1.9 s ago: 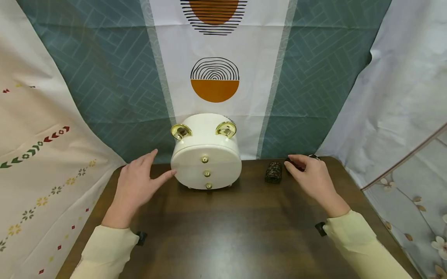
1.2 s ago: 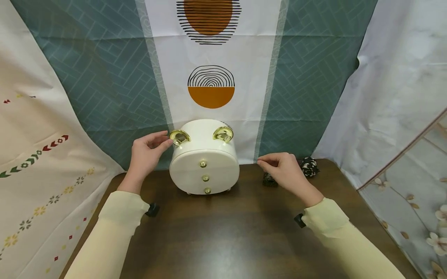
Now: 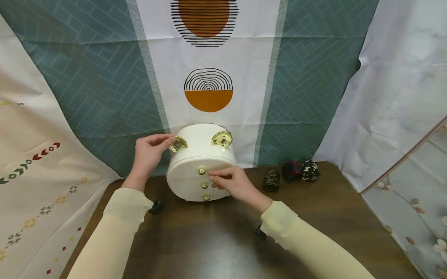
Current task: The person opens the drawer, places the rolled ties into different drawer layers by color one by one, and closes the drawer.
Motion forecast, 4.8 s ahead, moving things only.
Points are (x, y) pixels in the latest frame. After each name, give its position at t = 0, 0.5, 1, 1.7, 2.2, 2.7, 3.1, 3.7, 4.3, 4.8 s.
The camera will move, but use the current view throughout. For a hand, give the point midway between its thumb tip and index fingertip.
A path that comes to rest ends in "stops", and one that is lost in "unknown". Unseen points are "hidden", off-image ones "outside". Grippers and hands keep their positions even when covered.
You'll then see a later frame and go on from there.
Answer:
right hand: (207, 176) (201, 171) (200, 171) (198, 170) (197, 169) (197, 170) (197, 172) (194, 174) (195, 177) (197, 178)

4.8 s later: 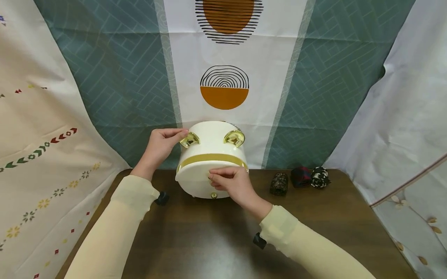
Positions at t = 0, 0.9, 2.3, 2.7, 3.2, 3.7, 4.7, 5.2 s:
cream arched drawer with gold knob: (210, 172) (211, 173) (211, 185) (211, 187) stops
right hand: (208, 175) (207, 177) (207, 190) (207, 193) (208, 195) (223, 183) (277, 166) (283, 181)

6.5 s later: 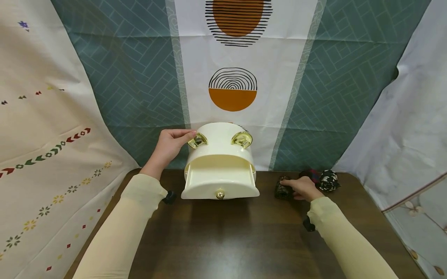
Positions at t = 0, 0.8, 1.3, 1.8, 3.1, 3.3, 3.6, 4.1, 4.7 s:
rolled dark brown patterned tie: (284, 188) (288, 179) (288, 157) (282, 141) (222, 160) (221, 163) (219, 168) stops
right hand: (287, 182) (288, 177) (294, 153) (286, 137) (224, 156) (223, 159) (220, 162) (220, 164) (217, 170)

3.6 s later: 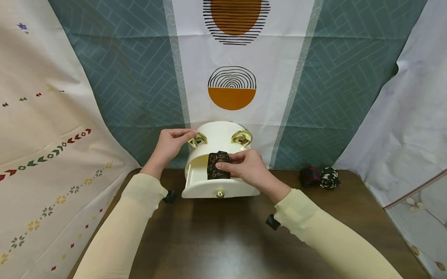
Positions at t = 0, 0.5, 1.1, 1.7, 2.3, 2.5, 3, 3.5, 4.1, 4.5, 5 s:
right hand: (220, 161) (220, 162) (217, 168) (221, 169) (222, 169) (223, 170) (224, 171) (227, 163) (228, 185) (220, 192) (218, 196)

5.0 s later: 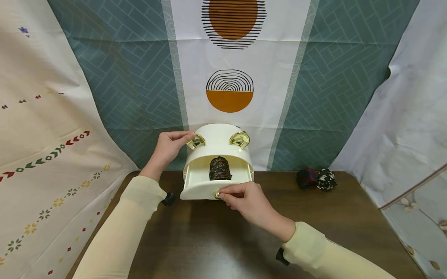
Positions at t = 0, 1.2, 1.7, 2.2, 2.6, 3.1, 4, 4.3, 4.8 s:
cream arched drawer with gold knob: (218, 191) (215, 188) (215, 188) (215, 186) (215, 184) (214, 182) (216, 177) (215, 175) (216, 173)
right hand: (217, 196) (212, 194) (211, 193) (211, 192) (210, 190) (211, 187) (212, 181) (212, 179) (213, 176)

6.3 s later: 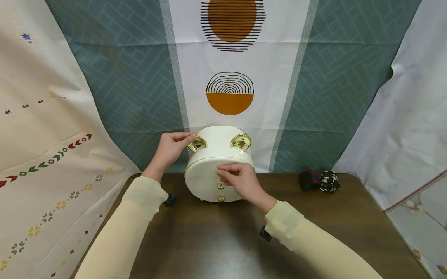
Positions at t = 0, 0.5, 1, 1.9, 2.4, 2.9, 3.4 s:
right hand: (216, 171) (216, 170) (216, 170) (218, 185) stops

